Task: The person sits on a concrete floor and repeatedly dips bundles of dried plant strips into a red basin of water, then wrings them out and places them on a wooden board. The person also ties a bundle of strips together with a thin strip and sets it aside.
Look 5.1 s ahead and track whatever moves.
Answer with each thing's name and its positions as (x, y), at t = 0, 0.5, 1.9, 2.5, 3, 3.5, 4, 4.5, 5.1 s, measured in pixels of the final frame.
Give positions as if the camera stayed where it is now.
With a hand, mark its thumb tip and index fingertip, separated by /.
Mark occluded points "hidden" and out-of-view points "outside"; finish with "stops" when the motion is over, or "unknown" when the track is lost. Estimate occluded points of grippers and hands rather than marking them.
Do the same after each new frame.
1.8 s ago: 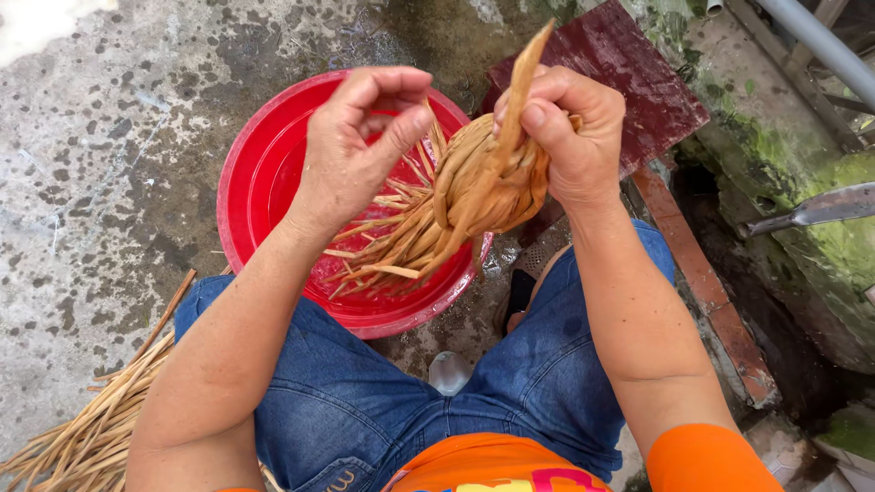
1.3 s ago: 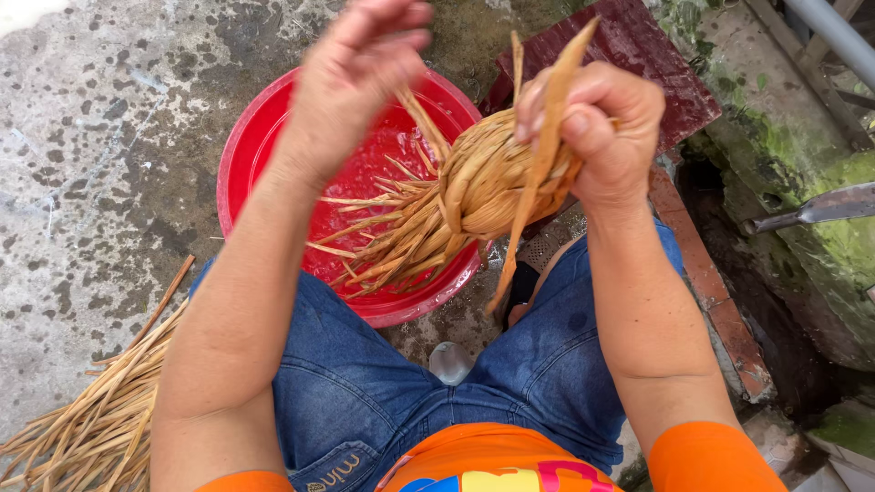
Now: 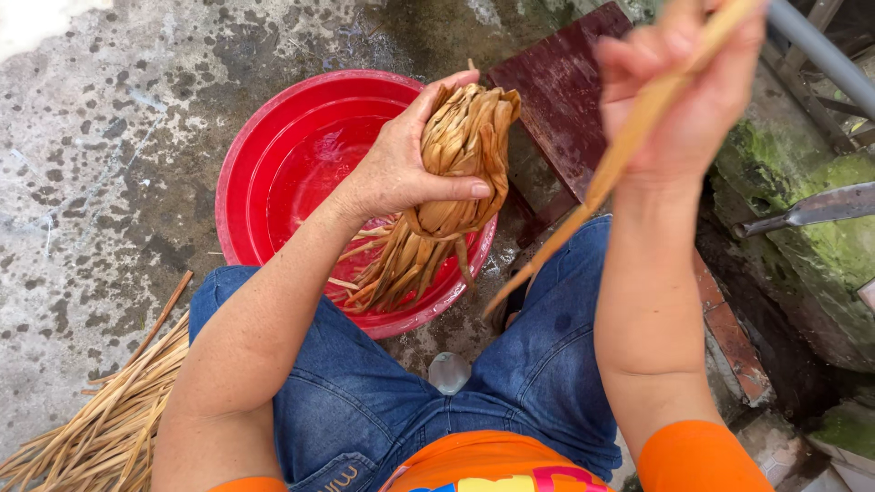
bundle of golden plant strips: (444, 205) (454, 229) (432, 210) (458, 221) (445, 208) (440, 221) (454, 224) (458, 239) (451, 229)
single thin plant strip: (615, 161) (497, 136) (549, 83) (453, 113) (473, 83) (465, 122) (479, 174) (468, 192) (461, 182)
left hand: (487, 195)/(474, 74) (492, 232)/(501, 130) (460, 195)/(454, 77) (494, 210)/(449, 52) (494, 177)/(475, 74) (506, 186)/(487, 103) (512, 219)/(475, 112) (510, 238)/(488, 120) (495, 223)/(469, 87)
right hand: (771, 3)/(712, 9) (483, 100)/(479, 85) (520, 98)/(506, 91) (497, 114)/(492, 91) (574, 160)/(567, 134) (474, 244)/(459, 214) (441, 124)/(449, 112) (412, 149)/(413, 121) (418, 72)/(424, 54)

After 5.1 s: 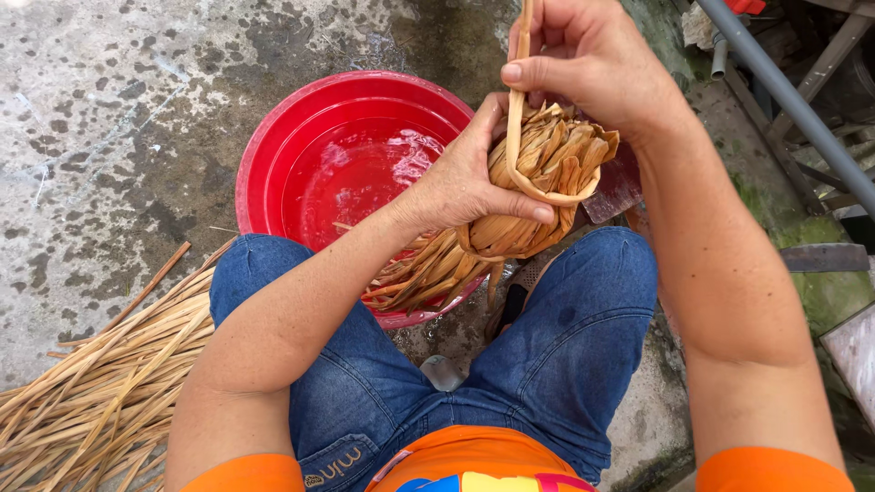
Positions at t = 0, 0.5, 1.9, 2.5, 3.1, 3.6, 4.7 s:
bundle of golden plant strips: (503, 223) (502, 214) (493, 222) (494, 205) (502, 219) (471, 213) (470, 218)
single thin plant strip: (522, 180) (529, 169) (507, 195) (516, 167) (525, 175) (544, 187) (612, 235)
left hand: (551, 220)/(538, 101) (542, 189)/(522, 92) (439, 110)/(478, 126) (458, 131)/(477, 170) (496, 186)/(510, 215) (567, 248)/(586, 230) (619, 225)/(604, 198)
right hand: (506, 79)/(516, 64) (526, 55)/(521, 57) (558, 88)/(547, 90) (517, 58)/(506, 66) (533, 81)/(521, 88) (609, 111)/(596, 110) (598, 235)/(606, 220)

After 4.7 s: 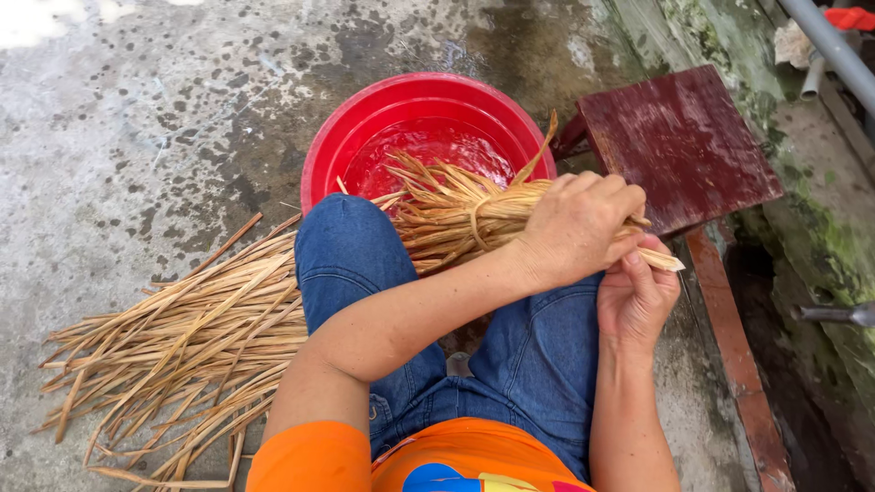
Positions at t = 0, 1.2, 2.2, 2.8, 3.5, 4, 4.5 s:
bundle of golden plant strips: (499, 219) (487, 216) (486, 216) (483, 216) (480, 219) (493, 217) (505, 212)
single thin plant strip: (643, 253) (615, 235) (622, 240) (634, 247) (634, 241) (601, 249) (609, 236)
left hand: (648, 242)/(634, 213) (608, 244)/(611, 220) (620, 249)/(609, 235) (622, 251)/(619, 236) (624, 247)/(621, 232) (625, 236)/(612, 225) (588, 266)/(638, 211)
right hand: (631, 253)/(643, 238) (620, 233)/(619, 208) (632, 248)/(638, 243) (629, 265)/(653, 239) (634, 252)/(633, 245) (608, 265)/(600, 278) (637, 227)/(626, 236)

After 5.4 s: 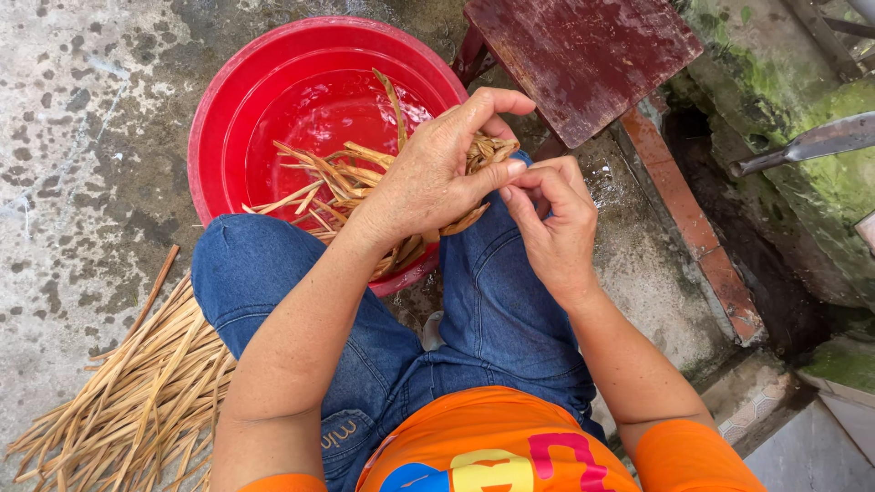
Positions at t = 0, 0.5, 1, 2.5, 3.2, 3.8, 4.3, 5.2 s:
bundle of golden plant strips: (396, 191) (384, 190) (382, 185) (328, 137) (280, 149) (297, 156) (302, 153) (288, 157)
single thin plant strip: (500, 167) (491, 168) (499, 151) (369, 108) (377, 102) (385, 117) (379, 114) (365, 110)
left hand: (520, 170)/(527, 100) (505, 149)/(515, 92) (502, 142)/(512, 100) (366, 107)/(335, 82) (363, 104)/(332, 83) (381, 124)/(354, 98) (388, 110)/(358, 94) (379, 120)/(336, 88)
right hand: (504, 186)/(513, 179) (491, 171)/(494, 168) (507, 162)/(494, 165) (384, 114)/(389, 97) (386, 110)/(383, 114) (394, 124)/(391, 131) (394, 119)/(388, 128) (395, 118)/(399, 130)

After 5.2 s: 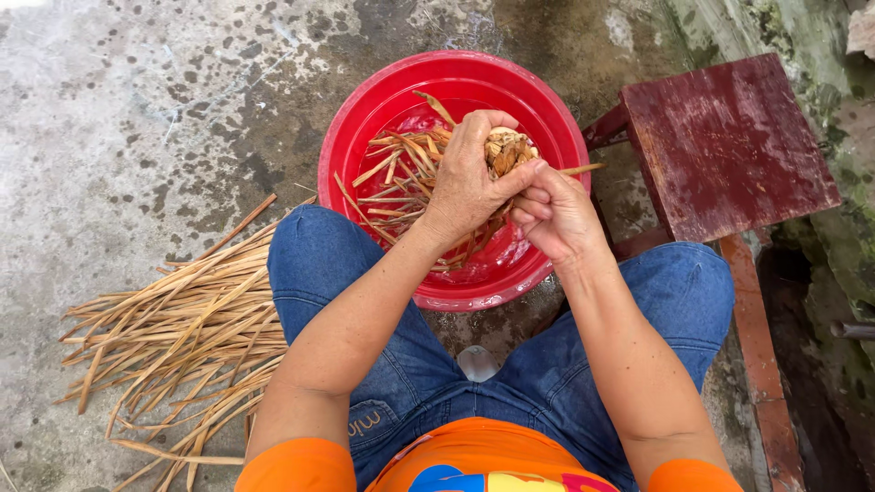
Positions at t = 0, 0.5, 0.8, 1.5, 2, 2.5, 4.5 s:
bundle of golden plant strips: (444, 167) (433, 163) (469, 166) (506, 163) (556, 139) (527, 80) outside
single thin plant strip: (520, 150) (507, 141) (513, 149) (546, 141) hidden hidden hidden
left hand: (537, 164)/(509, 126) (524, 148)/(498, 118) (526, 159)/(501, 125) (550, 119)/(525, 77) (556, 173)/(527, 68) (524, 143)/(497, 58) (518, 143)/(527, 114)
right hand: (537, 165)/(537, 176) (529, 163)/(525, 175) (531, 171)/(535, 186) (473, 197)/(540, 103) (591, 141)/(634, 56) (496, 169)/(567, 88) outside

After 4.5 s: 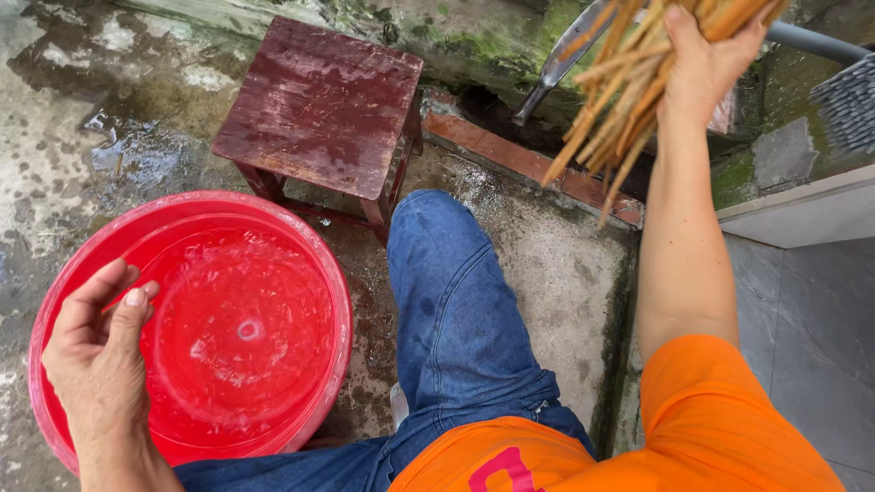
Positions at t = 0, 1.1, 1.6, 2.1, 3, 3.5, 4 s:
bundle of golden plant strips: (670, 48) hidden hidden (489, 149) hidden hidden hidden
left hand: (139, 295)/(117, 267) (177, 295)/(158, 271) (177, 298)/(153, 274) outside outside outside outside

